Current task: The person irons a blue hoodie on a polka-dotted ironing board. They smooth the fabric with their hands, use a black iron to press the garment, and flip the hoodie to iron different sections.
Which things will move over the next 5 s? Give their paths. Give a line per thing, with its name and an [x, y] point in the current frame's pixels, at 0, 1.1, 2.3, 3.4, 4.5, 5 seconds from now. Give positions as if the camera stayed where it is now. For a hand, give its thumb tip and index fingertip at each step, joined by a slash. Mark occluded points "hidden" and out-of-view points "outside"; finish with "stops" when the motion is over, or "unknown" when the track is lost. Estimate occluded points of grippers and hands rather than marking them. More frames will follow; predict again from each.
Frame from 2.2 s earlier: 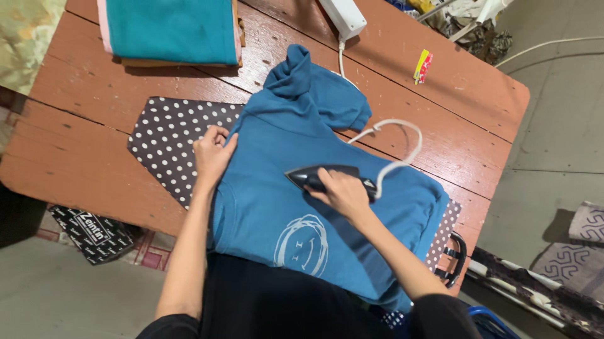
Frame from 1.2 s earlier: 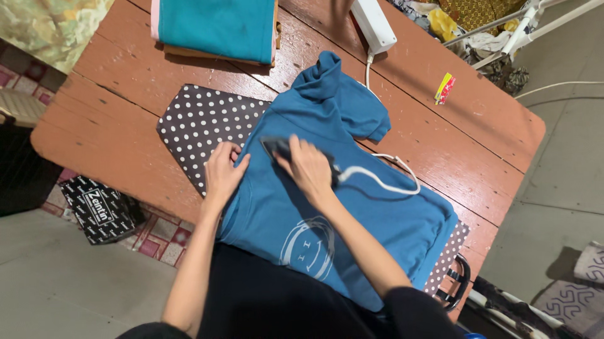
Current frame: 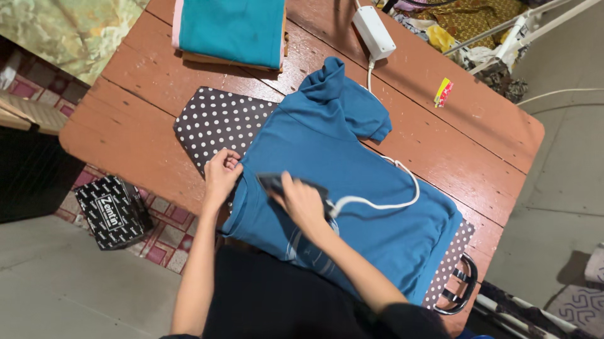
blue smiley-face hoodie: [340, 184] [337, 184] [346, 198] [344, 196] [342, 192] [341, 198]
black iron with white cord: [294, 192] [294, 194] [414, 264] [370, 248] [388, 243] [404, 244]
left hand: [239, 165]/[236, 157] [238, 162]/[237, 155] [311, 169]/[312, 143] [304, 171]/[305, 147] [292, 163]/[298, 146] [292, 165]/[297, 148]
right hand: [270, 192]/[287, 179] [269, 191]/[286, 186] [404, 247]/[422, 257] [346, 254]/[364, 241] [372, 234]/[390, 238] [388, 235]/[407, 241]

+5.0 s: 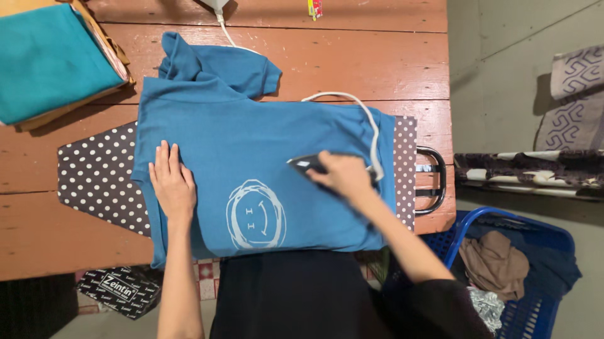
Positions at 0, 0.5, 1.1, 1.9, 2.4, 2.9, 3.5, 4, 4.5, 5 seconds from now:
blue smiley-face hoodie: [260, 160] [258, 157] [259, 154] [284, 149] [276, 144] [270, 150] [276, 153] [270, 144] [279, 154] [279, 156]
black iron with white cord: [332, 168] [390, 76] [381, 62] [381, 62] [379, 49] [281, 86] [235, 138] [212, 143] [330, 168] [318, 196]
left hand: [181, 165]/[174, 145] [181, 161]/[172, 141] [161, 157]/[130, 150] [174, 78]/[167, 72] [211, 143]/[197, 120] [182, 172]/[153, 167] [185, 176]/[152, 170] [178, 178]/[148, 172] [225, 159]/[207, 134] [223, 156]/[208, 132]
right hand: [308, 171]/[327, 165] [408, 63]/[407, 76] [382, 97]/[395, 87] [416, 79]/[418, 84] [390, 51]/[401, 44] [284, 110]/[279, 91] [216, 151]/[214, 131] [184, 156]/[189, 138] [310, 165]/[326, 155] [297, 204]/[314, 186]

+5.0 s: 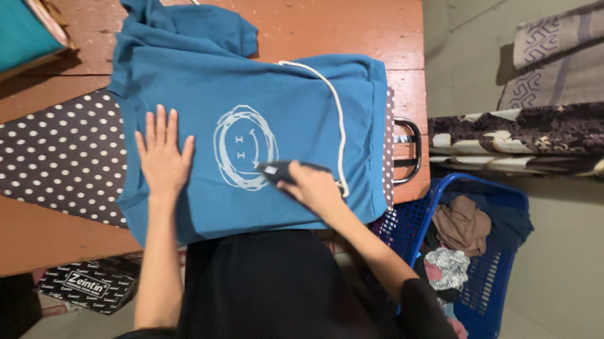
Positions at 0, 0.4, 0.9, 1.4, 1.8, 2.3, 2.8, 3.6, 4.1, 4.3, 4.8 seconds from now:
blue smiley-face hoodie: [255, 137] [255, 141] [254, 136] [230, 130] [235, 123] [230, 123] [243, 137] [266, 137] [264, 135] [258, 137] [255, 139]
black iron with white cord: [298, 176] [355, 152] [237, 178] [257, 188] [169, 172] [227, 184] [243, 191] [396, 69] [388, 13] [360, 16] [348, 7]
left hand: [192, 138]/[172, 111] [182, 140]/[158, 119] [153, 180]/[142, 179] [127, 211]/[99, 203] [125, 211]/[120, 221] [120, 214]/[113, 224] [149, 181]/[128, 171] [219, 148]/[200, 122] [220, 146]/[201, 120] [219, 150]/[199, 123] [190, 144]/[151, 132]
right hand: [277, 185]/[293, 165] [347, 138]/[369, 138] [221, 200]/[220, 179] [242, 205]/[252, 189] [142, 193]/[146, 172] [220, 203]/[215, 185] [235, 212]/[226, 192] [391, 72]/[407, 56] [404, 2]/[406, 6] [394, 15]/[386, 12] [361, 103]/[382, 86]

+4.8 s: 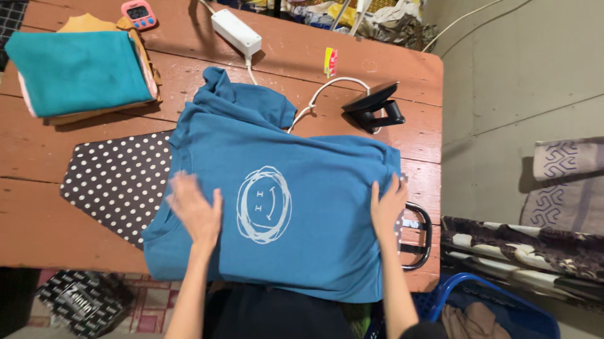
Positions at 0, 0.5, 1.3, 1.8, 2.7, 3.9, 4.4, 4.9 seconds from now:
blue smiley-face hoodie: [274, 198] [278, 196] [279, 169] [262, 162] [260, 170] [275, 176] stops
black iron with white cord: [374, 108] [374, 108] [366, 93] [263, 181] [200, 203] [305, 211] [327, 219] [385, 166]
left hand: [218, 192]/[192, 176] [203, 171]/[191, 160] [193, 186]/[167, 175] [172, 210]/[163, 213] [174, 235]/[163, 236] [217, 202]/[205, 180] [215, 199]/[200, 179] [212, 197]/[192, 179]
right hand: [374, 185]/[394, 174] [391, 201]/[398, 204] [370, 98]/[379, 97] [251, 201]/[256, 183] [185, 222]/[187, 203] [285, 220]/[299, 209] [309, 219]/[327, 208] [374, 174]/[385, 163]

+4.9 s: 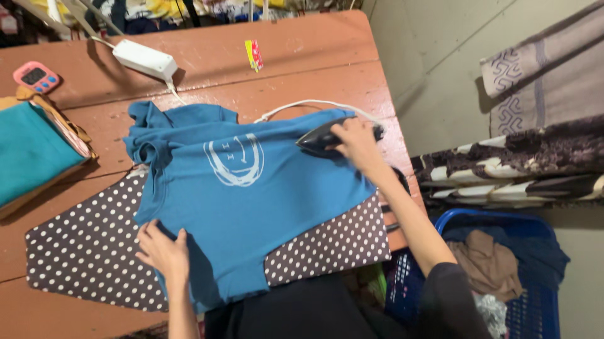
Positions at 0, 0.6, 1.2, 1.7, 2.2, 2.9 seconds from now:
blue smiley-face hoodie: [241, 188] [245, 191] [247, 187] [231, 199] [173, 242] [181, 94]
black iron with white cord: [335, 137] [348, 82] [345, 75] [345, 75] [345, 75] hidden
left hand: [184, 229]/[156, 220] [181, 212]/[139, 207] [193, 165]/[159, 164] [147, 196]/[144, 188] [22, 297]/[6, 298] outside
right hand: [329, 148]/[335, 133] [373, 77]/[370, 76] [351, 97]/[360, 97] [332, 149]/[334, 148] [385, 197]/[382, 184] [369, 125]/[356, 117]

